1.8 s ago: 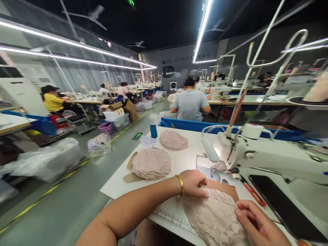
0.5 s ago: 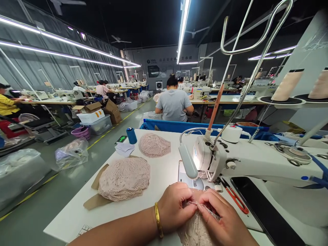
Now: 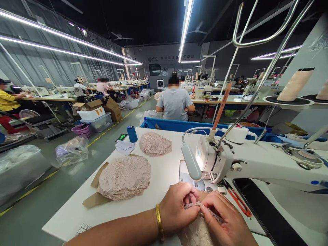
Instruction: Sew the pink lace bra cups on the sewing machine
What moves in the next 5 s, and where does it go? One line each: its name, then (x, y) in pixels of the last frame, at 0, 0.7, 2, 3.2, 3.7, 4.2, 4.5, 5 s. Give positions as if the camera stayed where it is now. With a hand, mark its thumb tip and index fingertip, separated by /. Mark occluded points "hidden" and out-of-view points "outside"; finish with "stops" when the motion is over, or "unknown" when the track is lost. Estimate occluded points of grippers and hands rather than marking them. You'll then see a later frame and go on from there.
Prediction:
pink lace bra cup: (197, 229) (196, 226) (200, 211) (202, 215) (202, 213) (201, 207) (198, 200) (201, 199)
left hand: (197, 209)/(197, 202) (199, 207)/(193, 205) (197, 206)/(193, 201) (202, 213)/(195, 200) (201, 210)/(196, 197) (194, 199)/(198, 191) (190, 192)/(197, 189) (192, 216)/(190, 210)
right hand: (204, 205)/(204, 216) (203, 201)/(205, 211) (206, 199)/(199, 199) (208, 197)/(197, 189) (207, 193)/(198, 187) (209, 191)/(197, 185) (208, 193)/(198, 184) (206, 215)/(205, 213)

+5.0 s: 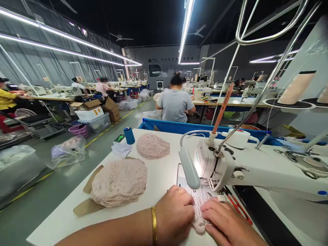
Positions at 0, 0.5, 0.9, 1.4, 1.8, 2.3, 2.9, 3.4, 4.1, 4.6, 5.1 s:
pink lace bra cup: (200, 206) (202, 196) (201, 197) (199, 203) (200, 201) (201, 204) (202, 198) (200, 197) (198, 194) (194, 187) (192, 184)
left hand: (190, 225)/(188, 218) (190, 201)/(195, 200) (200, 209)/(194, 206) (199, 224)/(193, 222) (193, 218)/(192, 217) (195, 204)/(197, 205) (201, 216)/(194, 210) (196, 222)/(195, 219) (193, 209)/(192, 212) (191, 198)/(189, 201) (192, 196)/(189, 196)
right hand: (205, 224)/(204, 222) (210, 198)/(205, 194) (209, 197)/(205, 200) (204, 218)/(205, 229) (206, 215)/(206, 223) (200, 213)/(196, 196) (207, 206)/(200, 205) (203, 220)/(204, 227) (210, 212)/(199, 207) (207, 206)/(195, 197) (205, 204)/(196, 192)

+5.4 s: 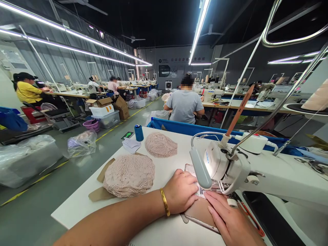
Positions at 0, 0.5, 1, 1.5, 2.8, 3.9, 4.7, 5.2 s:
pink lace bra cup: (199, 184) (197, 216) (204, 221) (204, 213) (204, 194) (192, 180) (183, 226) (197, 232)
left hand: (200, 199)/(195, 192) (197, 206)/(189, 200) (201, 216)/(196, 213) (199, 207)/(196, 205) (197, 211)/(195, 214) (191, 197)/(188, 180) (191, 207)/(185, 195) (196, 203)/(196, 207)
right hand: (211, 205)/(202, 193) (214, 216)/(200, 207) (221, 215)/(207, 215) (220, 213)/(205, 206) (218, 217)/(204, 207) (216, 210)/(203, 198) unknown

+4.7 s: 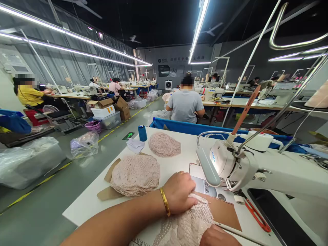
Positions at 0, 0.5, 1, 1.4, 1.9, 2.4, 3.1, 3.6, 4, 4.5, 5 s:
pink lace bra cup: (190, 223) (205, 228) (204, 227) (207, 231) outside (218, 231) (216, 222) (216, 223) (218, 223) (207, 192) (214, 194)
left hand: (197, 204)/(191, 193) (203, 200)/(203, 204) (204, 198)/(212, 202) (206, 201)/(212, 205) outside/(221, 245) (210, 208)/(203, 213) (211, 207)/(206, 204) (208, 203)/(208, 200) (207, 202)/(209, 200) unknown

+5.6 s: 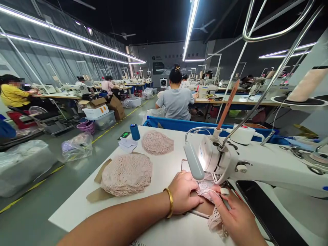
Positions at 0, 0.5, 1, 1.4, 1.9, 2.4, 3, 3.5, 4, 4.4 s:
pink lace bra cup: (210, 198) (206, 194) (204, 195) (204, 192) (202, 190) (201, 187) (190, 176) (185, 180) (183, 180) (182, 177)
left hand: (202, 202)/(197, 195) (201, 207)/(196, 203) (199, 211)/(195, 207) (197, 205)/(194, 204) (196, 200)/(193, 201) (194, 191)/(194, 190) (189, 196)/(181, 196) (193, 209)/(188, 204) (198, 219)/(192, 212) (196, 209)/(192, 208)
right hand: (210, 192)/(207, 192) (206, 208)/(202, 204) (205, 216)/(207, 216) (207, 211)/(201, 204) (208, 206)/(201, 199) (207, 201)/(199, 190) (213, 204)/(203, 191) (215, 206)/(203, 205) (216, 206)/(202, 201) (214, 205)/(200, 197)

